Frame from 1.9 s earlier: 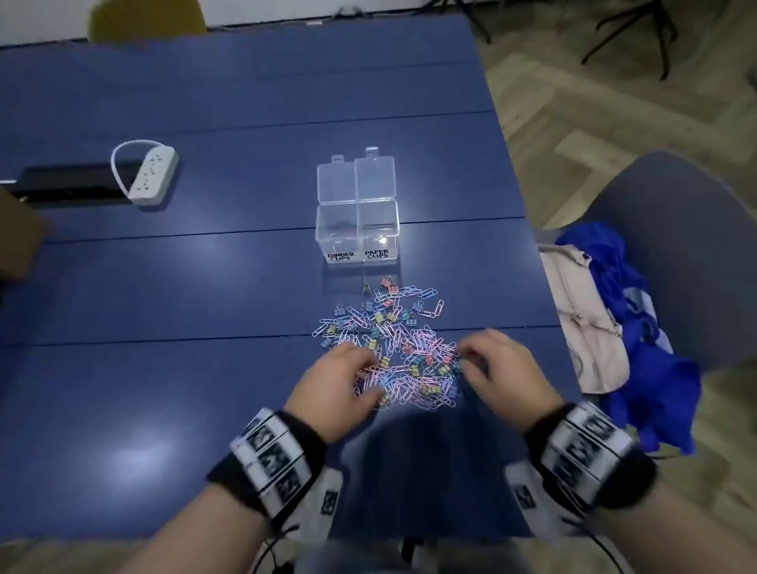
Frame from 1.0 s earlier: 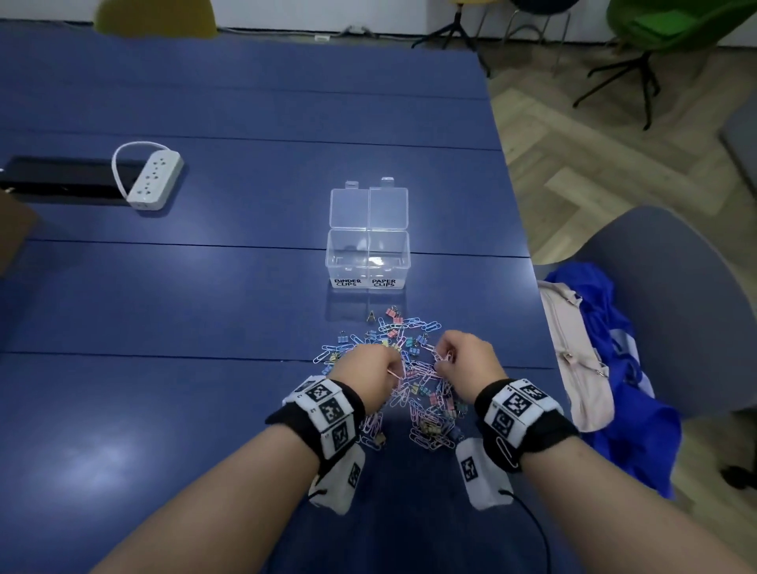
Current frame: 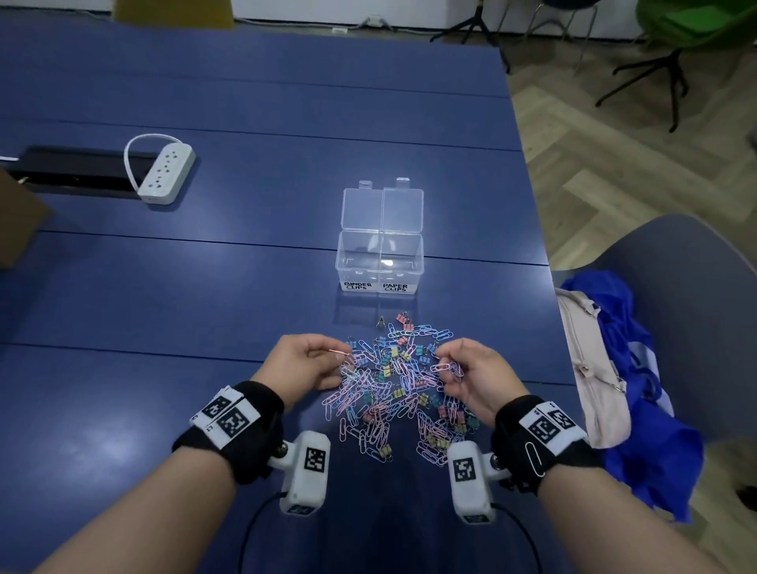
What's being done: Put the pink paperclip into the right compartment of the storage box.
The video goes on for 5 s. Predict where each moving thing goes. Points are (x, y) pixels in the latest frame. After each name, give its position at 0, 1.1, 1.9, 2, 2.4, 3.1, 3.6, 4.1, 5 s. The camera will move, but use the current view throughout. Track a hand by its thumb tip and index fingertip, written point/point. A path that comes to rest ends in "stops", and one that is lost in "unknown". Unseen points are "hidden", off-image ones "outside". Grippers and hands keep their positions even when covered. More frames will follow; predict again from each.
small bunch of pink paperclips: (450, 368) (409, 366) (410, 365) (410, 365) (410, 365) (422, 379) (423, 377) (418, 236) hidden
small bunch of pink paperclips: (339, 353) hidden hidden hidden hidden hidden hidden (356, 303) hidden
left hand: (342, 357)/(350, 355) (362, 395)/(348, 381) (359, 376)/(352, 373) (360, 375)/(350, 373) (315, 370)/(329, 371) (347, 388)/(341, 387) (333, 366)/(327, 380) (362, 289)/(372, 293) (419, 265)/(422, 269)
right hand: (452, 353)/(441, 354) (418, 373)/(407, 377) (379, 393)/(379, 382) (381, 387)/(379, 381) (410, 367)/(422, 379) (423, 382)/(424, 381) (411, 364)/(422, 368) (415, 242)/(413, 243) (449, 281)/(448, 283)

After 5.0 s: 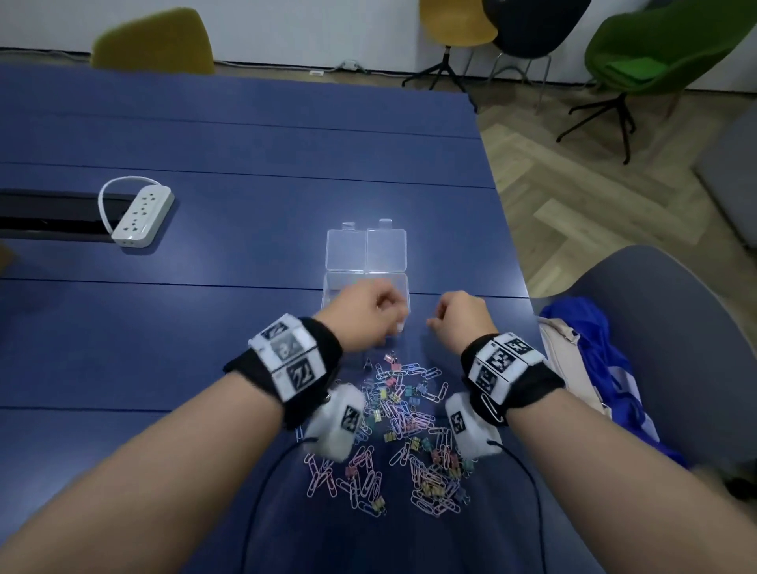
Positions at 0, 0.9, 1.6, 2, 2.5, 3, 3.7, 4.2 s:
small bunch of pink paperclips: hidden hidden hidden (460, 413) (458, 412) hidden hidden (403, 407)
left hand: (405, 307)/(408, 311) (403, 503)/(405, 458) (423, 471)/(426, 458) (390, 429)/(394, 433) (337, 377)/(337, 400) (363, 445)/(360, 380) (354, 389)/(339, 397) (314, 384)/(321, 398)
right hand: (434, 319)/(434, 321) (455, 444)/(456, 426) (452, 432)/(442, 425) (454, 423)/(454, 416) (442, 386)/(441, 398) (391, 427)/(401, 391) (409, 400)/(419, 409) (395, 406)/(388, 400)

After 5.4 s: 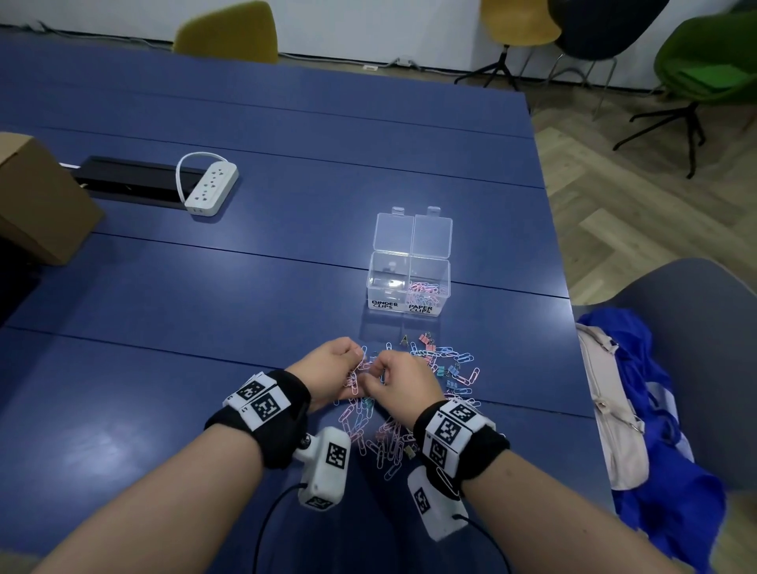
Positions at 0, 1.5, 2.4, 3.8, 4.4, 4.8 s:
small bunch of pink paperclips: hidden hidden (480, 420) hidden (471, 413) (461, 416)
left hand: (361, 349)/(362, 359) (374, 335)/(374, 345) (362, 459)/(347, 409) (359, 390)/(352, 398) (397, 384)/(386, 391) (403, 389)/(407, 404)
right hand: (362, 374)/(370, 381) (455, 387)/(448, 381) (469, 398)/(464, 408) (428, 406)/(439, 410) (479, 410)/(464, 414) (467, 421)/(457, 418)

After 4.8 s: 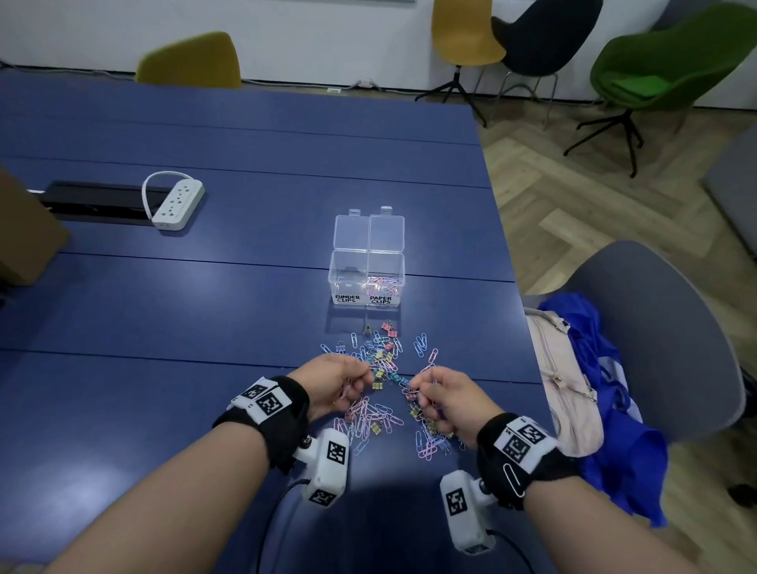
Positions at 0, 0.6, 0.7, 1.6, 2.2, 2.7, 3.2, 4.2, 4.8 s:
small bunch of pink paperclips: (420, 388) hidden hidden (407, 356) hidden hidden hidden hidden hidden
small bunch of pink paperclips: hidden hidden hidden (317, 354) (358, 282) (375, 256) (391, 283) hidden hidden
left hand: (366, 369)/(369, 381) (372, 428)/(361, 395) (372, 416)/(362, 400) (322, 358)/(325, 366) (361, 265)/(368, 269) (369, 217)/(383, 236) (382, 232)/(399, 250) (354, 371)/(354, 339) (364, 371)/(357, 340)
right hand: (426, 393)/(415, 390) (393, 408)/(390, 390) (397, 404)/(391, 392) (410, 365)/(413, 381) (386, 261)/(384, 266) (412, 260)/(408, 265) (414, 272)/(412, 280) (431, 351)/(421, 349) (439, 353)/(429, 348)

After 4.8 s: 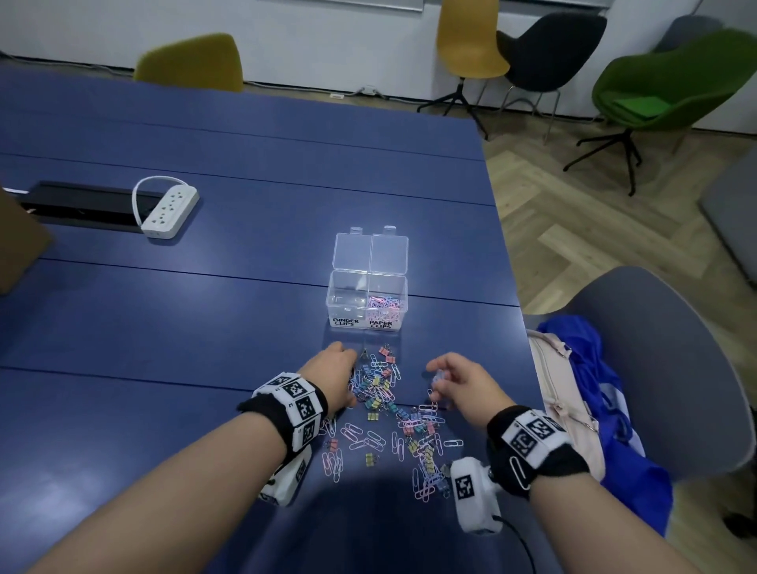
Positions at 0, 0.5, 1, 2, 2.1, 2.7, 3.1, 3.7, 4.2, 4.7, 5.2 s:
small bunch of pink paperclips: hidden hidden hidden (424, 391) (427, 387) (458, 415) (468, 431) hidden hidden (445, 407) hidden
bunch of pink and blue paperclips: hidden hidden hidden hidden hidden hidden (383, 435) hidden hidden (335, 398) (306, 405)
left hand: (358, 400)/(352, 365) (340, 385)/(352, 370) (327, 383)/(343, 383) (368, 383)/(358, 381) (367, 385)/(363, 383) (354, 383)/(356, 386) (364, 446)/(392, 440) (427, 481)/(404, 456) (405, 449)/(396, 448) (351, 404)/(339, 407) (311, 386)/(319, 397)
right hand: (439, 383)/(429, 378) (444, 421)/(439, 393) (439, 406)/(427, 397) (423, 404)/(431, 400) (425, 402)/(433, 397) (452, 412)/(455, 404) (453, 407)/(457, 417) (452, 444)/(460, 432) (457, 425)/(460, 429) (454, 414)/(437, 411) (366, 409)/(358, 409)

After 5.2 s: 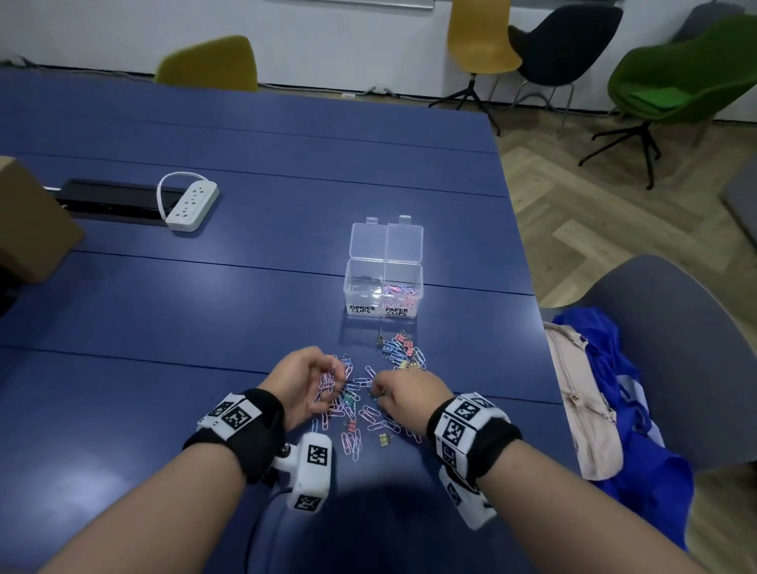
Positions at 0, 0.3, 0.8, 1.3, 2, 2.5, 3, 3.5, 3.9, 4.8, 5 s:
small bunch of pink paperclips: hidden hidden hidden (404, 369) hidden hidden hidden (432, 330) (405, 262) hidden hidden
bunch of pink and blue paperclips: (326, 386) (319, 394) (313, 394) (296, 392) hidden hidden (325, 371) (365, 321) (384, 268) (400, 286) (403, 290)
left hand: (330, 368)/(339, 378) (332, 369)/(340, 381) (325, 359)/(334, 380) (308, 385)/(311, 381) (339, 406)/(344, 384) (345, 395)/(336, 391) (330, 373)/(325, 378) (357, 325)/(373, 324) (387, 244)/(392, 256) (411, 278)/(412, 282) (387, 369)/(398, 372)
right hand: (384, 391)/(376, 392) (365, 414)/(371, 398) (376, 402)/(370, 396) (406, 362)/(391, 362) (362, 375)/(350, 373) (374, 376)/(370, 375) (405, 372)/(410, 377) (417, 343)/(423, 341) (402, 276)/(406, 275) (453, 311)/(452, 316) (474, 390)/(470, 398)

